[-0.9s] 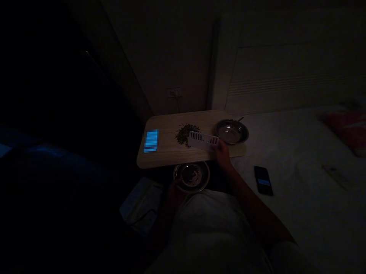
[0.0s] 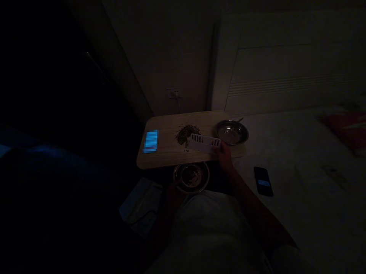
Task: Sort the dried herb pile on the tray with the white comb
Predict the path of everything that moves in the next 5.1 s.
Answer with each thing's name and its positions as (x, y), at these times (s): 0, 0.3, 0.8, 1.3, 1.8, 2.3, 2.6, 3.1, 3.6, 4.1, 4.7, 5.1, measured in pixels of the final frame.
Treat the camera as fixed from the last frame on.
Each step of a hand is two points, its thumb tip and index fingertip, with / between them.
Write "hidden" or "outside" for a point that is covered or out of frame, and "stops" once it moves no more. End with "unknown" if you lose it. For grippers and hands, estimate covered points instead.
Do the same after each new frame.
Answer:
white slotted plastic comb: (205, 144) (200, 147) (197, 154) (205, 145) (205, 142) (205, 142) (204, 143) (203, 145) (203, 144) (203, 145) stops
right hand: (213, 147)/(214, 141) (209, 149)/(209, 145) (207, 153)/(208, 149) (213, 148)/(215, 143) (213, 146)/(214, 141) (214, 145)/(214, 141) (213, 146)/(213, 142) (211, 147)/(212, 142) (211, 146)/(211, 142) (212, 147)/(212, 143) stops

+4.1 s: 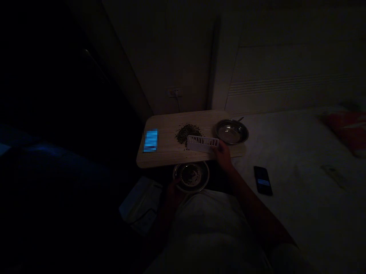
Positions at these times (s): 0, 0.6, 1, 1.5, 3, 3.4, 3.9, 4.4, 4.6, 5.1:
white slotted plastic comb: (202, 144) (203, 145) (204, 146) hidden (203, 148) (201, 149) (201, 150) (202, 151) (202, 152) (203, 147)

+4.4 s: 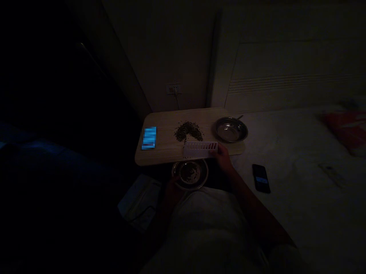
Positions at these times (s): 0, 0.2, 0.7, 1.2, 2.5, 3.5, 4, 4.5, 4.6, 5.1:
white slotted plastic comb: (201, 149) (201, 150) (202, 145) (203, 139) (200, 137) (202, 140) (201, 142) (199, 143) (199, 143) (197, 150)
right hand: (209, 150)/(210, 147) (209, 151)/(210, 148) (211, 149)/(212, 145) (212, 143)/(213, 138) (209, 139)/(209, 134) (210, 142)/(211, 138) (209, 143)/(210, 139) (208, 144)/(208, 140) (207, 144)/(208, 140) (207, 150)/(207, 146)

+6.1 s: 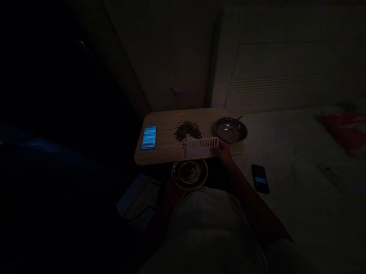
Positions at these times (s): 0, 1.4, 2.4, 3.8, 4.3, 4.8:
white slotted plastic comb: (202, 148) (196, 142) (193, 147) (203, 140) (200, 141) (206, 132)
right hand: (211, 148)/(211, 143) (205, 143)/(205, 141) (202, 146)/(202, 144) (211, 145)/(212, 140) (208, 145)/(209, 140) (214, 134)/(214, 129)

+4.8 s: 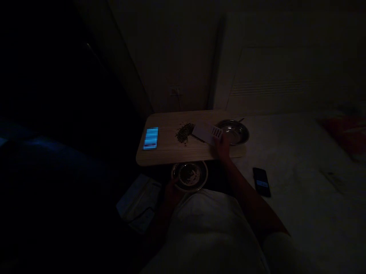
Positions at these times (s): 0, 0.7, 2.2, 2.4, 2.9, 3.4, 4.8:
white slotted plastic comb: (207, 134) (205, 133) (203, 138) (203, 138) (203, 140) (205, 143) (203, 144)
right hand: (215, 136)/(216, 131) (213, 135)/(213, 130) (212, 140)/(211, 134) (212, 140)/(211, 135) (213, 142)/(212, 137) (214, 144)/(214, 139) (213, 145)/(212, 140)

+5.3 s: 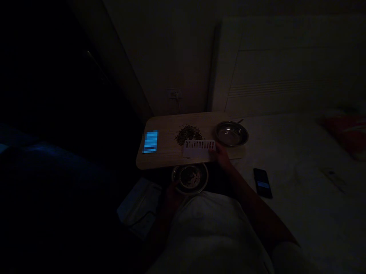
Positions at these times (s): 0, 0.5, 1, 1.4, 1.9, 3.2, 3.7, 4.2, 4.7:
white slotted plastic comb: (199, 149) (204, 146) (210, 140) (209, 140) (208, 143) (208, 145) (208, 146) (208, 145) (205, 146)
right hand: (209, 149)/(208, 145) (214, 148)/(214, 143) (218, 143)/(219, 138) (217, 143)/(218, 137) (217, 145)/(217, 139) (217, 147)/(217, 141) (217, 147)/(217, 142) (217, 147)/(218, 142) (214, 147)/(215, 142)

